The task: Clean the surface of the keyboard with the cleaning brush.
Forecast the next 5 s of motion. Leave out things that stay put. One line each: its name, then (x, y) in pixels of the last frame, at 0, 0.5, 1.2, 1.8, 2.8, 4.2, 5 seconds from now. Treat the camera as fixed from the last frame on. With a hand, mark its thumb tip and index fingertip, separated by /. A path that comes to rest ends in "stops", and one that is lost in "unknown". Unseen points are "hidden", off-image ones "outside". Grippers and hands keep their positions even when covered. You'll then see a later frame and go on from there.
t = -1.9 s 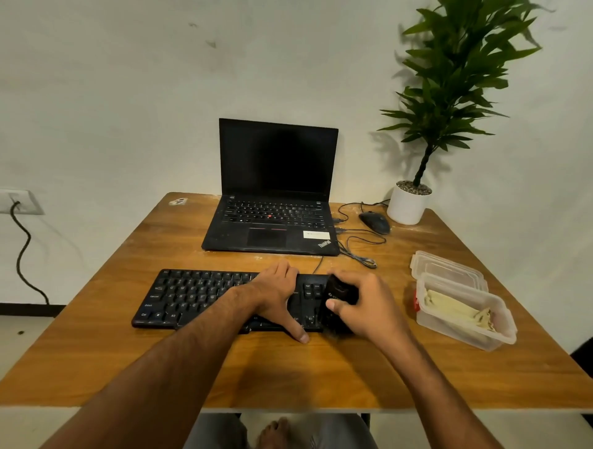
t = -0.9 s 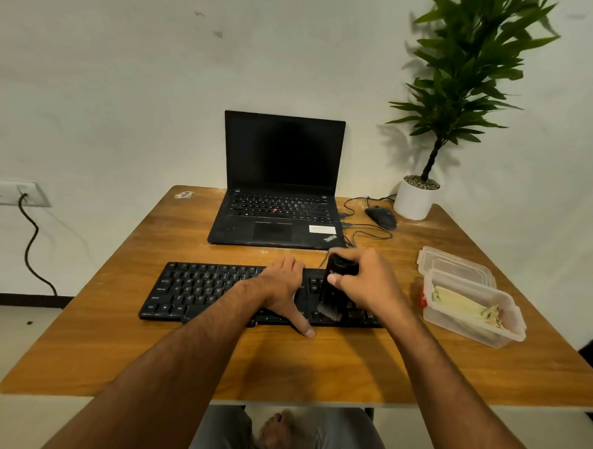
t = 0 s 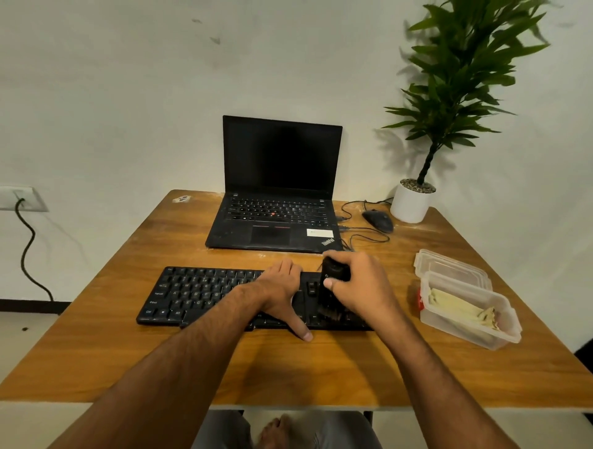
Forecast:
black cleaning brush: (333, 286) (342, 288) (353, 248) (349, 251) (353, 259) (360, 257) (369, 274)
left hand: (308, 336)/(301, 281) (306, 336)/(302, 280) (317, 336)/(312, 271) stops
right hand: (326, 279)/(325, 247) (335, 280)/(330, 254) (349, 250)/(349, 233) (344, 253)/(341, 233) (349, 260)/(347, 241) (357, 253)/(357, 237) (364, 263)/(366, 240)

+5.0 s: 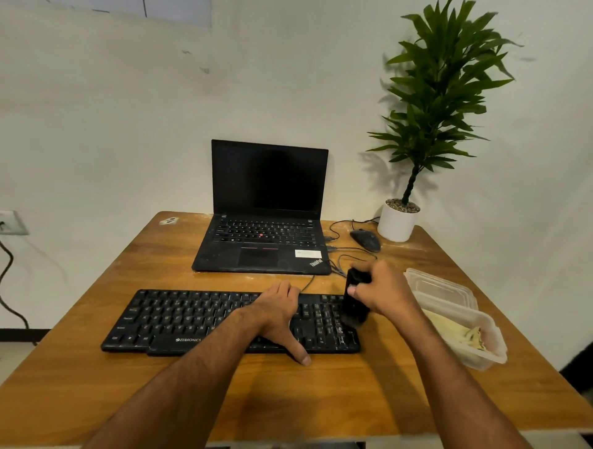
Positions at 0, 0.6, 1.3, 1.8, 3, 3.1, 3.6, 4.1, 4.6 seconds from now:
black cleaning brush: (356, 296) (348, 293) (340, 298) (339, 297) (343, 295) (326, 295) (324, 310) (338, 317) (357, 321)
right hand: (351, 286)/(352, 262) (345, 285)/(352, 255) (335, 294)/(335, 268) (335, 284)/(335, 259) (336, 299)/(319, 266) (320, 298)/(305, 264) (316, 310)/(301, 274) (333, 318)/(321, 280) (349, 322)/(338, 284)

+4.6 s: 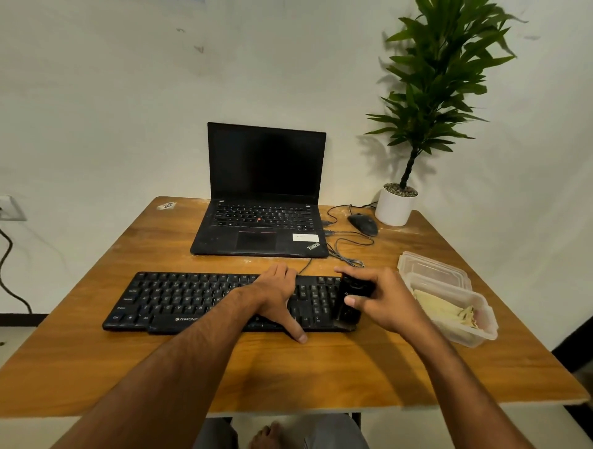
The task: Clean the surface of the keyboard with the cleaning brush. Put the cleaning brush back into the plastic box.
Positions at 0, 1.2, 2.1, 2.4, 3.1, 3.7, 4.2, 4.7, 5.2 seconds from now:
black cleaning brush: (352, 300) (365, 301) (332, 295) (346, 291) (368, 296) (383, 303) (430, 340) (445, 352) (451, 352)
left hand: (304, 337)/(297, 277) (304, 337)/(296, 276) (304, 337)/(297, 278) (304, 338)/(297, 276) (346, 322)/(351, 273) (372, 316)/(374, 287) (408, 346)/(409, 317) (427, 358)/(417, 319) (429, 304)/(432, 289)
right hand: (344, 301)/(334, 264) (359, 294)/(365, 261) (328, 291)/(326, 260) (340, 281)/(350, 257) (365, 297)/(373, 284) (366, 303)/(379, 290) (425, 362)/(432, 321) (446, 362)/(460, 331) (460, 306)/(452, 301)

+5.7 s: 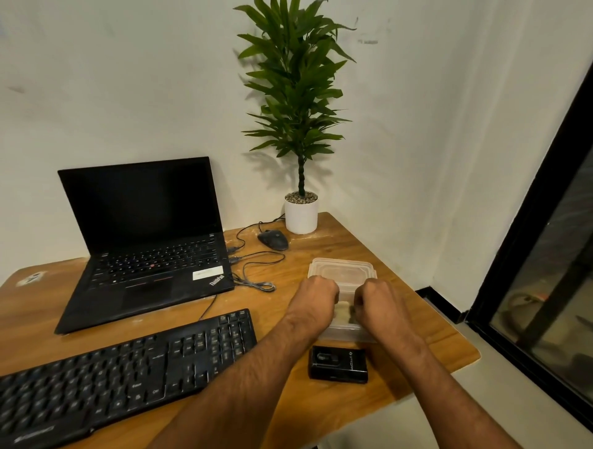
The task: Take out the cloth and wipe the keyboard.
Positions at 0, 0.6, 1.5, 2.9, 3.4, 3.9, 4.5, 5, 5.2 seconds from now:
pale yellow cloth: (345, 312) (338, 273) (124, 366) (128, 316) (105, 328) (78, 351) outside outside outside
left hand: (329, 305)/(331, 298) (334, 270)/(325, 259) (161, 321)/(167, 289) (133, 287)/(134, 276) (119, 306)/(117, 316) (92, 338)/(71, 303) (2, 364)/outside outside outside
right hand: (357, 307)/(358, 305) (358, 259)/(358, 257) (145, 310)/(160, 298) (173, 277)/(144, 276) (179, 286)/(146, 278) (133, 295)/(139, 283) (64, 342)/(58, 337) (4, 384)/(2, 358) outside

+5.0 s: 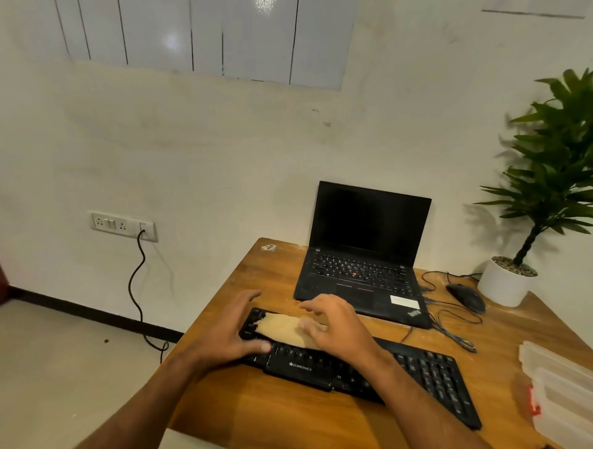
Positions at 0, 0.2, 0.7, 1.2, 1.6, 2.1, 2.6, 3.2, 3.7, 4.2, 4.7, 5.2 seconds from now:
pale yellow cloth: (289, 330) (270, 325) (255, 311) (258, 314) (257, 310) (262, 314) (261, 317) (273, 318) (258, 313) (263, 331) (257, 336) (260, 332)
left hand: (273, 346)/(265, 293) (267, 377)/(264, 303) stops
right hand: (299, 322)/(295, 303) (274, 335)/(268, 317) (253, 305)/(251, 299) (258, 314)/(257, 316) (257, 313)/(255, 311) (262, 322)/(262, 314) (262, 324)/(261, 321) (275, 310)/(269, 312) (268, 317)/(253, 316) (262, 331)/(244, 327) (268, 335)/(252, 335) (268, 330)/(253, 327)

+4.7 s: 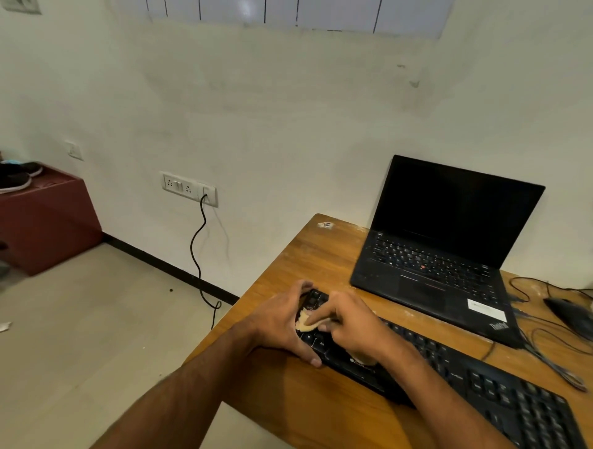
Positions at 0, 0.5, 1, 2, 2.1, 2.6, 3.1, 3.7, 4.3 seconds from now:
pale yellow cloth: (309, 321) (312, 318) (303, 327) (338, 345) (339, 333) (340, 330) (346, 326) (346, 312) (327, 301)
right hand: (320, 323)/(303, 320) (321, 318)/(306, 311) (314, 326)/(296, 322) (349, 347)/(331, 337) (350, 333)/(332, 322) (349, 332)/(332, 320) (363, 328)/(341, 315) (363, 313)/(342, 300) (347, 308)/(327, 296)

